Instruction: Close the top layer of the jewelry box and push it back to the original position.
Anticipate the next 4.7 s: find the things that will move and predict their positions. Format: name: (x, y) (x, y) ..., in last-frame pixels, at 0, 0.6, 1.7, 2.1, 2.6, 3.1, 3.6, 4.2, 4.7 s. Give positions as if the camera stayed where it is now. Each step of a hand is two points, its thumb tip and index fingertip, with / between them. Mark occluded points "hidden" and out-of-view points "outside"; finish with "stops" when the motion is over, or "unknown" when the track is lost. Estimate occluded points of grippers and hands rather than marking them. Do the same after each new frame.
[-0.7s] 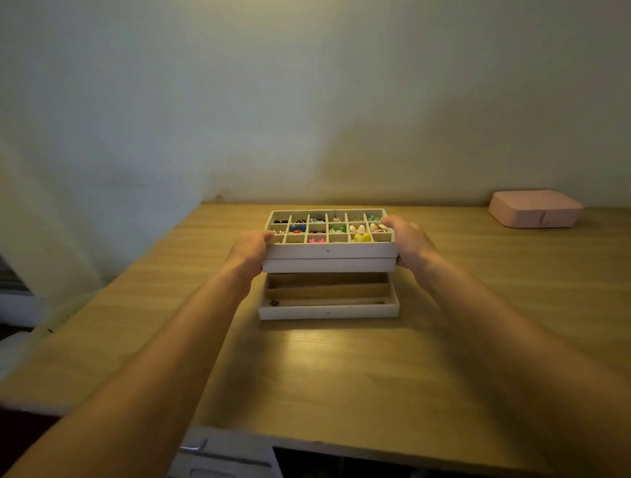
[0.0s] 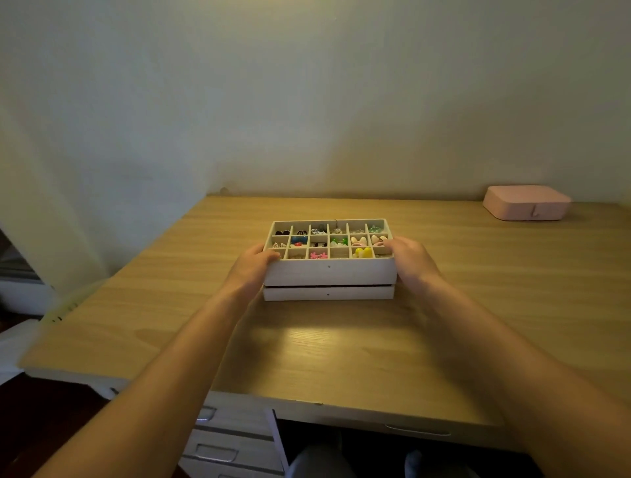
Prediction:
white three-tier jewelry box: (329, 261) (330, 260) (331, 261) (330, 262) (329, 261) (329, 263) (331, 262) (435, 256) (441, 257)
left hand: (276, 253)/(287, 254) (275, 241)/(287, 248) (251, 228)/(285, 236) (262, 229)/(288, 238) (262, 224)/(291, 234) (253, 222)/(285, 230) (271, 233)/(295, 245) (377, 220)/(396, 235) (390, 285)/(381, 259)
right hand: (382, 236)/(373, 246) (385, 235)/(374, 237) (395, 227)/(367, 235) (389, 231)/(365, 241) (385, 228)/(368, 239) (384, 228)/(370, 236) (387, 229)/(366, 236) (495, 226)/(468, 234) (489, 295)/(499, 245)

